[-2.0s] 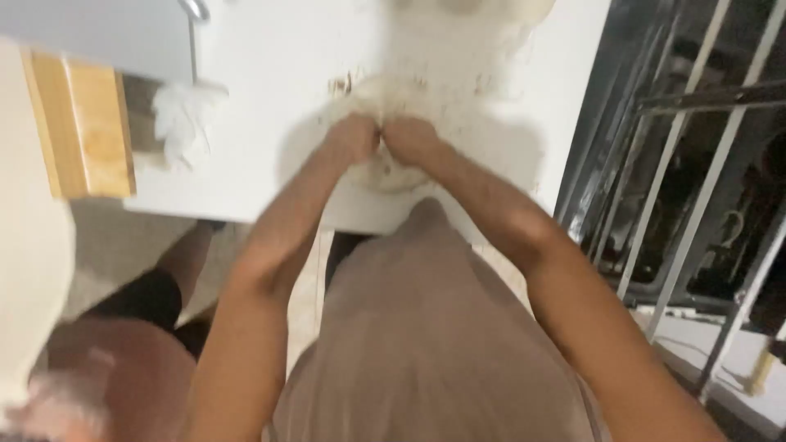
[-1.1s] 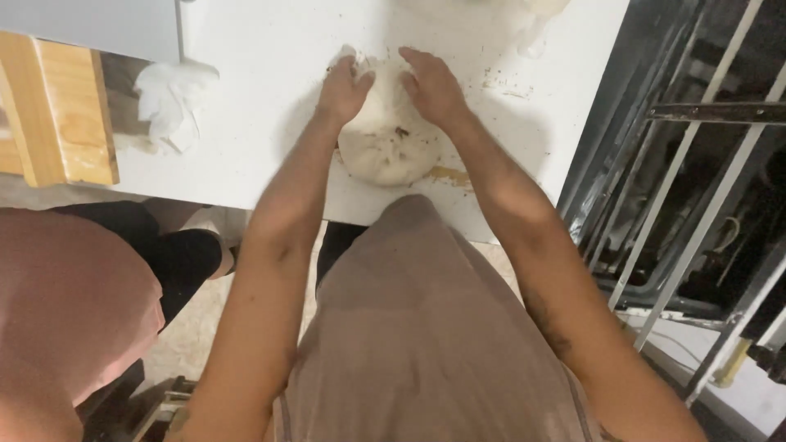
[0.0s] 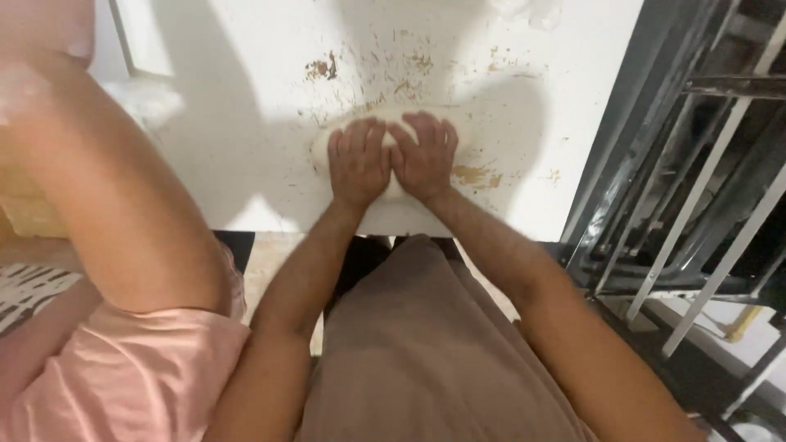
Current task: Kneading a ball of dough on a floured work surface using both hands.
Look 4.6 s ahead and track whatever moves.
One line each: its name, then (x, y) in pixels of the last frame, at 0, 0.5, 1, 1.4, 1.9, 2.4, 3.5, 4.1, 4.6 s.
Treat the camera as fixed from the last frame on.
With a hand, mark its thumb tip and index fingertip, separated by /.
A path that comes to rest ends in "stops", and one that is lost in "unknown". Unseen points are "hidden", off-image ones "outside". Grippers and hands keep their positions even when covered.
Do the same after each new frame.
pale dough ball with brown flecks: (391, 152) (397, 132) (426, 161) (423, 147) (408, 168) (414, 140) (421, 171) (423, 174) (421, 179)
left hand: (390, 146)/(383, 121) (341, 107)/(326, 97) (381, 198)/(389, 177) (404, 216)/(396, 190) (412, 223)/(422, 188) (414, 210)/(426, 180) (405, 179)/(400, 155) (419, 141)/(412, 147) (415, 187)/(410, 142)
right hand: (390, 146)/(390, 124) (460, 79)/(455, 62) (434, 102)/(441, 89) (433, 70)/(435, 53) (391, 170)/(377, 140) (368, 77)/(388, 58) (402, 176)/(401, 160) (419, 138)/(434, 143) (414, 170)/(425, 142)

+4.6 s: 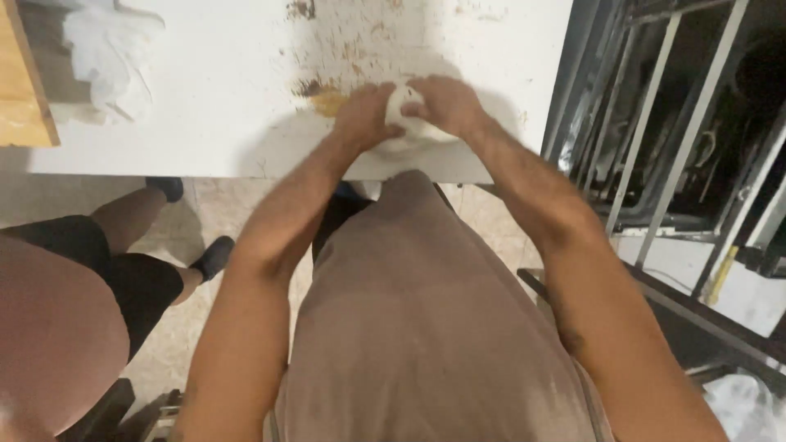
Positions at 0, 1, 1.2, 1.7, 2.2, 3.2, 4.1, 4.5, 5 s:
pale dough ball with brown flecks: (407, 123) (388, 62) (388, 84) (393, 87) (388, 84) (386, 72) (382, 70) (373, 89) (393, 81)
left hand: (402, 132)/(394, 88) (369, 30)/(364, 23) (333, 52)/(337, 40) (316, 73)/(325, 72) (329, 79)/(336, 59) (351, 22)/(346, 16) (373, 17)/(368, 12) (343, 50)/(334, 33) (366, 113)/(341, 85)
right hand: (399, 108)/(409, 86) (381, 16)/(382, 23) (432, 41)/(419, 26) (451, 52)/(446, 48) (444, 59)/(430, 43) (425, 18)/(420, 12) outside/(386, 3) (409, 52)/(414, 31) (422, 33)/(415, 30)

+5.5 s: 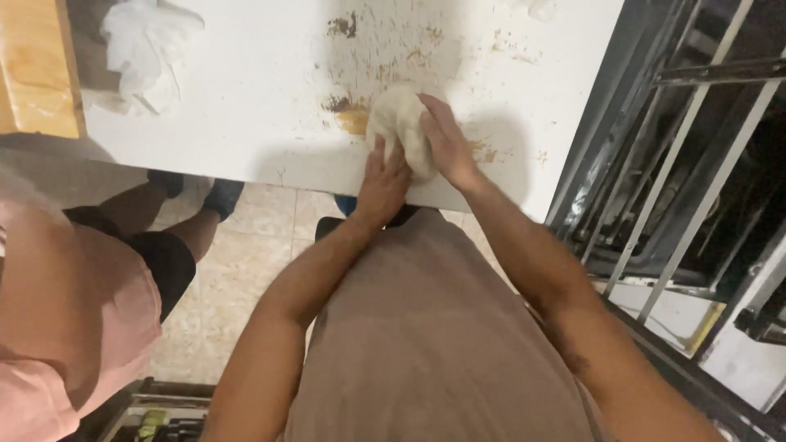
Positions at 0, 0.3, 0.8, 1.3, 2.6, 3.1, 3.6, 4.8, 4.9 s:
pale dough ball with brown flecks: (403, 131) (394, 119) (404, 119) (389, 122) (405, 124) (422, 138) (417, 126) (421, 98) (421, 100)
left hand: (412, 176)/(409, 158) (404, 185)/(409, 155) (409, 173)/(409, 141) (422, 156)/(395, 131) (397, 173)/(397, 159) (419, 125)/(387, 110) (430, 76)/(414, 93) (417, 68)/(412, 52) (418, 89)/(416, 75)
right hand: (427, 112)/(420, 97) (395, 101)/(409, 82) (422, 106)/(425, 86) (420, 83)/(414, 90) (403, 68)/(407, 75) (395, 100)/(399, 100) (421, 62)/(414, 65) (426, 65)/(422, 49) (424, 90)/(425, 73)

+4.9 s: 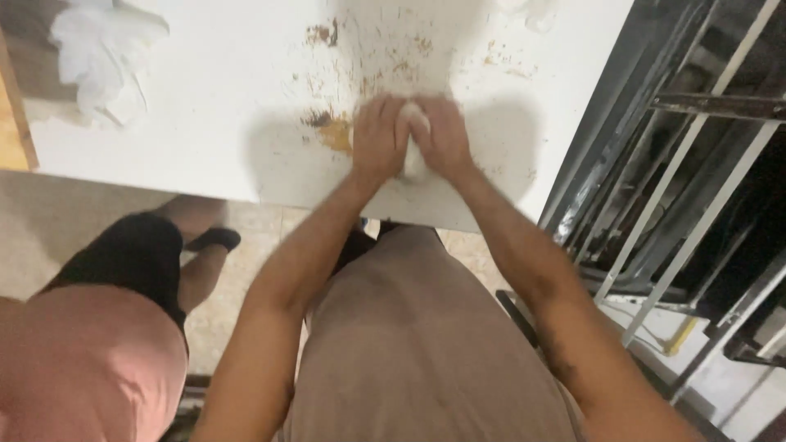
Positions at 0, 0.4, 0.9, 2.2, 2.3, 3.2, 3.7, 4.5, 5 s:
pale dough ball with brown flecks: (409, 140) (405, 151) (408, 186) (408, 153) (406, 153) (397, 157) (396, 169) (400, 158) (386, 158)
left hand: (405, 129)/(403, 113) (408, 117)/(400, 118) (408, 196)/(408, 184) (383, 122)/(388, 118) (350, 127)/(355, 113) (359, 173)/(357, 173) (379, 185)/(379, 177) (390, 212)/(397, 196) (373, 217)/(374, 191)
right hand: (411, 131)/(413, 112) (411, 114)/(417, 114) (408, 196)/(415, 190) (440, 109)/(429, 109) (482, 129)/(470, 124) (420, 102)/(425, 117) (377, 114)/(381, 116) (361, 151)/(381, 148) (367, 107)/(393, 128)

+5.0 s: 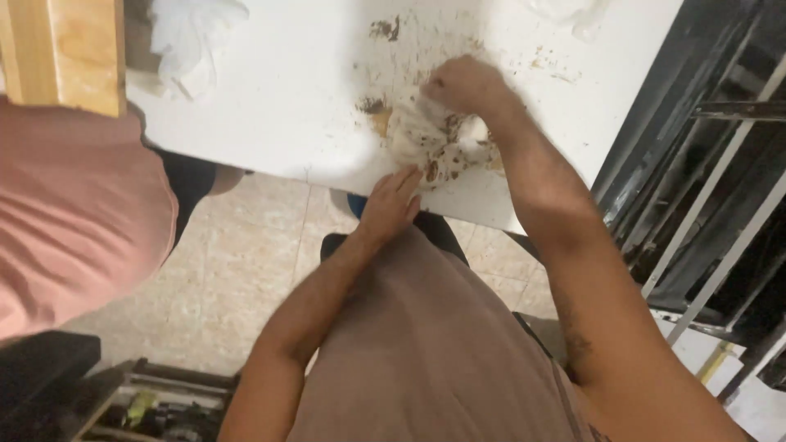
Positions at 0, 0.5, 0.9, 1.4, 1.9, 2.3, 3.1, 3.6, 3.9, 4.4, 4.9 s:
pale dough ball with brown flecks: (436, 138) (456, 142) (441, 111) (461, 123) (448, 116) (459, 132) (452, 124) (436, 123) (432, 139) (427, 113) (432, 124)
left hand: (416, 197)/(420, 171) (433, 215)/(428, 178) (422, 198)/(413, 159) (421, 186)/(425, 168) (415, 192)/(421, 159) (414, 194)/(417, 168) (414, 134)/(396, 130) (399, 115)/(386, 103) (440, 81)/(432, 93) (422, 90)/(418, 75) (413, 51)/(399, 92)
right hand: (425, 85)/(448, 107) (405, 170)/(422, 176) (385, 94)/(397, 96) (404, 145)/(420, 147) (390, 105)/(403, 94) (399, 140)/(418, 155) (508, 92)/(505, 94) (467, 80)/(456, 72) (450, 96)/(444, 85) (419, 97)/(420, 79) (455, 56)/(445, 52)

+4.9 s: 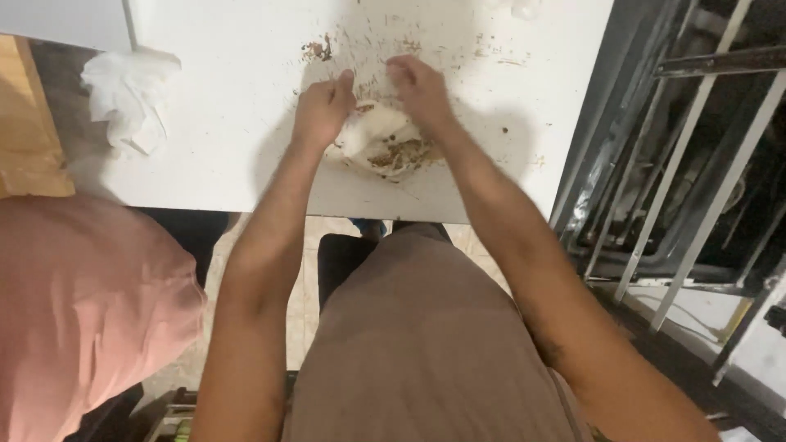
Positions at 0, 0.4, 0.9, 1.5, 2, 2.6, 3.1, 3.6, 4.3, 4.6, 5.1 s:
pale dough ball with brown flecks: (383, 140) (371, 151) (386, 129) (385, 133) (384, 112) (395, 120) (386, 126) (381, 120) (366, 103) (371, 112) (370, 132)
left hand: (348, 71)/(343, 114) (360, 141)/(364, 133) (338, 77)/(359, 77) (357, 119)/(355, 108) (354, 99)/(324, 89) (355, 146)/(340, 147) (380, 163)/(365, 132) (377, 161)/(379, 128) (356, 159)/(351, 134) (397, 185)/(380, 141) (389, 186)/(390, 142)
right hand: (391, 68)/(384, 64) (374, 121)/(375, 138) (353, 76)/(361, 87) (360, 131)/(367, 118) (433, 51)/(438, 51) (458, 99)/(449, 104) (419, 93)/(423, 88) (395, 101)/(402, 78) (367, 100)/(368, 73) (359, 23)/(361, 41) (356, 98)/(349, 104)

